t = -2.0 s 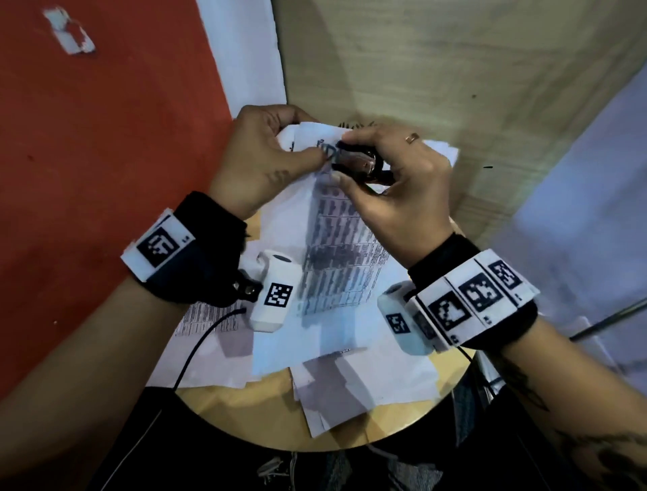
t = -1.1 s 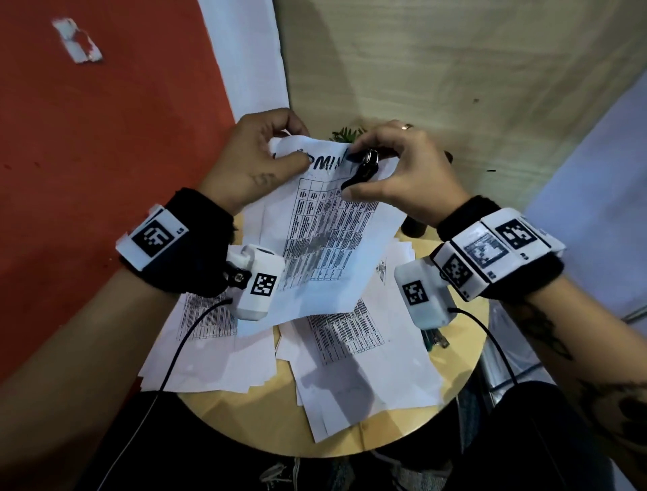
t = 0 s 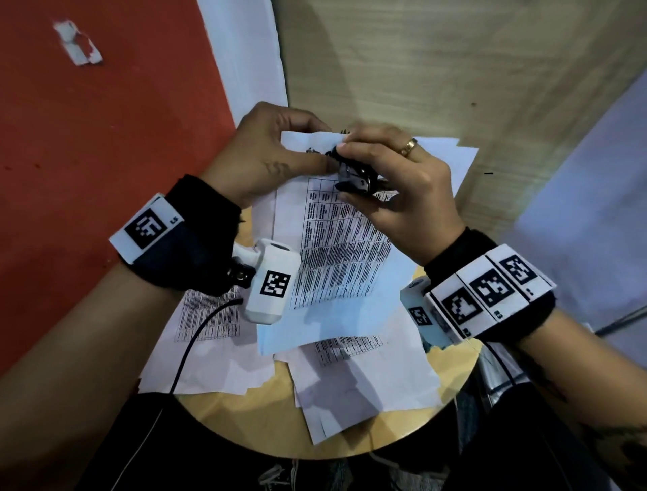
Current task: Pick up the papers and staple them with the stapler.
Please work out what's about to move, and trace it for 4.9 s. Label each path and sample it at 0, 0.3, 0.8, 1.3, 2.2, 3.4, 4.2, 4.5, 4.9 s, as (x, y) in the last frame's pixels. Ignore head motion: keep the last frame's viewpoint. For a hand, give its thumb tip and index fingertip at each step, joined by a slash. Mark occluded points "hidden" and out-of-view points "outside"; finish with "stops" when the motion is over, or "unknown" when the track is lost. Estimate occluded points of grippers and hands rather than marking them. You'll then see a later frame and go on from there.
small black staple remover: (355, 175) (353, 178) (352, 177) (351, 173) (401, 155) (366, 172) (376, 166) (378, 168) (376, 173)
printed paper set marked ADMIN: (342, 241) (329, 249) (327, 250) (326, 253) (340, 248) (334, 253) (337, 244) (339, 244) (333, 242)
left hand: (350, 166)/(341, 145) (353, 167)/(346, 143) (354, 171)/(345, 147) (340, 170)/(337, 145) (337, 174)/(329, 151) (349, 168)/(322, 126) (351, 164)/(313, 125) (350, 164)/(310, 131) (358, 171)/(316, 131)
right hand: (339, 186)/(343, 150) (339, 182)/(340, 153) (336, 180)/(338, 152) (336, 182)/(341, 153) (363, 167)/(382, 142) (339, 167)/(340, 170) (343, 178)/(352, 184) (346, 174)/(349, 179) (349, 182)/(354, 182)

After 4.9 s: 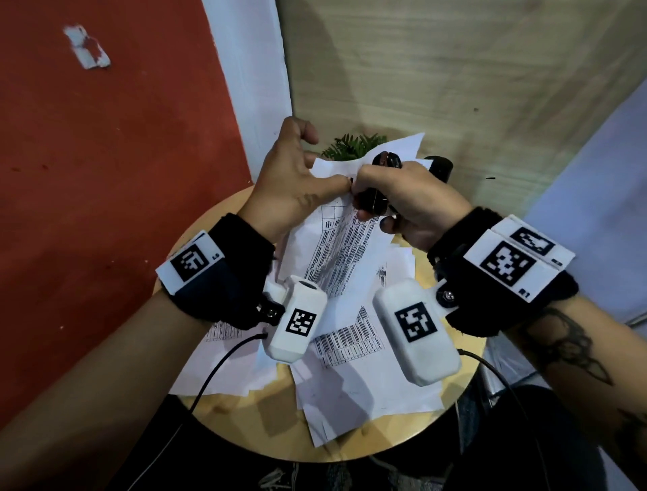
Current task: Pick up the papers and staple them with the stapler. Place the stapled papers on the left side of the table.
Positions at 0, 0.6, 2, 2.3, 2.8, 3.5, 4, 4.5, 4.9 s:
small black staple remover: (381, 178) (381, 177) (388, 206) (373, 279) (365, 369) (362, 366) (360, 367) (417, 266) (427, 227)
printed paper set marked ADMIN: (339, 245) (335, 229) (296, 187) (185, 268) (220, 294) (204, 332) stops
printed paper set marked ADMIN: (352, 342) (352, 342) (352, 342) (352, 342) (352, 342) (352, 342) (347, 330) (355, 273) (354, 239)
left hand: (364, 176)/(323, 137) (349, 174)/(313, 132) (260, 206)/(252, 195) (175, 251)/(161, 254) (187, 294)/(177, 294) (287, 287)/(273, 271) (317, 307)/(303, 315) (326, 277)/(319, 261) (305, 222)/(280, 202)
right hand: (354, 186)/(359, 186) (343, 176)/(352, 192) (370, 183)/(379, 183) (357, 288)/(354, 283) (372, 374)/(363, 358) (365, 364)/(360, 358) (361, 362)/(360, 357) (397, 266)/(405, 246) (403, 224)/(420, 223)

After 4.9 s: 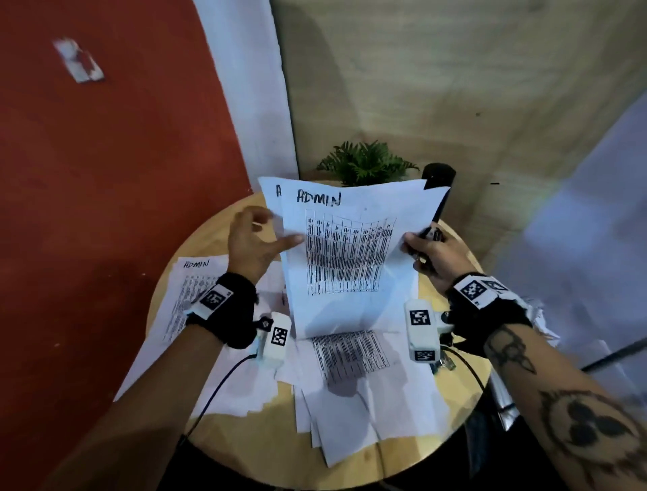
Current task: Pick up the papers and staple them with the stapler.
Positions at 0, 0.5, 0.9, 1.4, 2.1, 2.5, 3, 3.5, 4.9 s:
small black staple remover: (430, 241) (454, 224) (533, 181) (362, 144) (362, 150) (344, 159) (348, 162) (353, 153) (327, 184)
printed paper set marked ADMIN: (352, 258) (366, 237) (342, 226) (344, 240) (333, 255) (326, 259) (327, 278) (327, 277) (334, 283)
left hand: (301, 237)/(276, 216) (315, 192)/(307, 173) (312, 148)/(300, 134) (323, 149)/(304, 121) (325, 151)/(290, 123) (327, 151)/(293, 114) (324, 164)/(291, 121) (323, 159)/(301, 123) (324, 146)/(289, 126)
right hand: (405, 237)/(422, 236) (432, 213)/(450, 214) (518, 152)/(516, 170) (333, 166)/(334, 108) (321, 186)/(333, 118) (326, 184)/(326, 128) (325, 176)/(328, 138) (317, 176)/(331, 126) (320, 190)/(328, 172)

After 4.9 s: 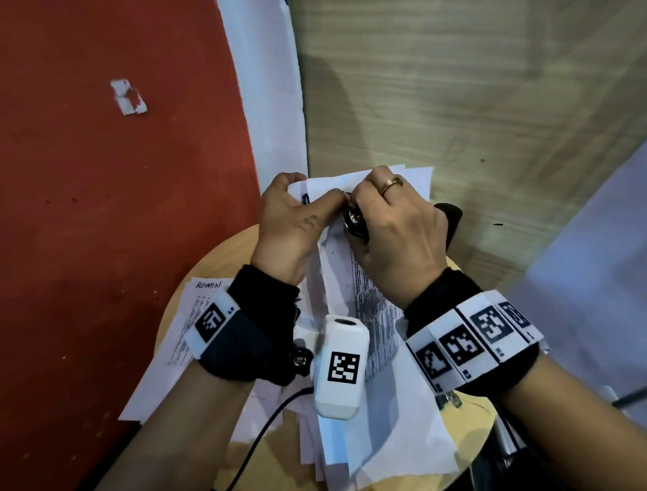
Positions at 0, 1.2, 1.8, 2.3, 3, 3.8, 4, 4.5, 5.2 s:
small black staple remover: (355, 220) (368, 232) (394, 212) (372, 246) (361, 261) (392, 226) (387, 231) (391, 232) (402, 245)
printed paper set marked ADMIN: (362, 309) (365, 322) (348, 299) (356, 326) (360, 327) (357, 312) (361, 303) (359, 253) (349, 331)
left hand: (357, 188)/(323, 168) (354, 219)/(347, 211) (370, 211)/(330, 194) (362, 225)/(325, 203) (355, 229)/(331, 213) (370, 233)/(328, 203) (361, 243)/(337, 212) (355, 249)/(335, 218) (341, 253)/(311, 211)
right hand: (347, 224)/(356, 209) (353, 235)/(355, 226) (362, 212)/(365, 229) (351, 242)/(356, 232) (349, 247)/(358, 234) (352, 235)/(363, 249) (359, 237)/(364, 250) (359, 241)/(360, 252) (390, 249)/(389, 233)

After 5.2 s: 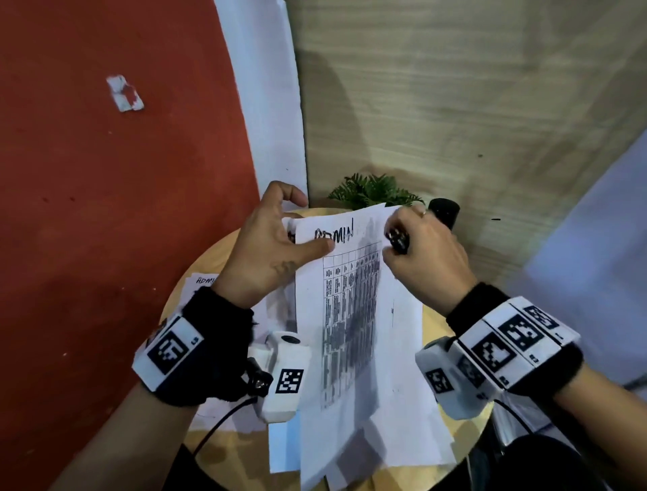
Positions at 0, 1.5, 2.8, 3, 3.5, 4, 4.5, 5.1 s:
small black staple remover: (398, 239) (399, 210) (378, 228) (377, 232) (370, 233) (373, 224) (406, 210) (389, 216)
printed paper set marked ADMIN: (346, 324) (357, 302) (345, 325) (345, 326) (335, 325) (342, 319) (338, 307) (338, 313)
left hand: (337, 247)/(307, 206) (372, 235)/(348, 240) (361, 222)/(349, 229) (364, 222)/(350, 227) (360, 236)/(348, 228) (353, 222)/(350, 224) (351, 225)/(341, 228) (359, 222)/(346, 236)
right hand: (386, 243)/(386, 227) (358, 219)/(400, 222) (367, 244)/(358, 199) (364, 242)/(355, 204) (362, 241)/(352, 206) (355, 248)/(350, 199) (383, 211)/(379, 223) (343, 226)/(351, 238)

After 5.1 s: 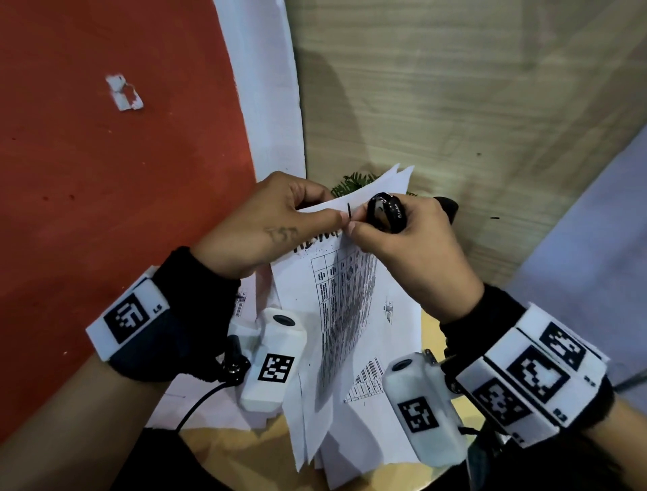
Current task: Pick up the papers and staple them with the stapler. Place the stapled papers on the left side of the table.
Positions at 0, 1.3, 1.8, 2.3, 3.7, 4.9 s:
small black staple remover: (386, 213) (386, 212) (395, 254) (371, 235) (373, 361) (370, 399)
printed paper set marked ADMIN: (336, 309) (334, 284) (324, 290) (277, 251) (218, 343) (211, 335)
printed paper set marked ADMIN: (367, 390) (367, 390) (367, 390) (367, 390) (367, 390) (377, 315)
left hand: (357, 219)/(344, 233) (360, 222)/(337, 232) (314, 208)/(303, 220) (265, 190)/(270, 177) (193, 323)/(176, 310) (323, 335)/(310, 334)
right hand: (341, 223)/(349, 235) (349, 217)/(361, 230) (382, 251)/(390, 263) (342, 236)/(355, 230) (371, 363)/(363, 359) (371, 391)/(361, 370)

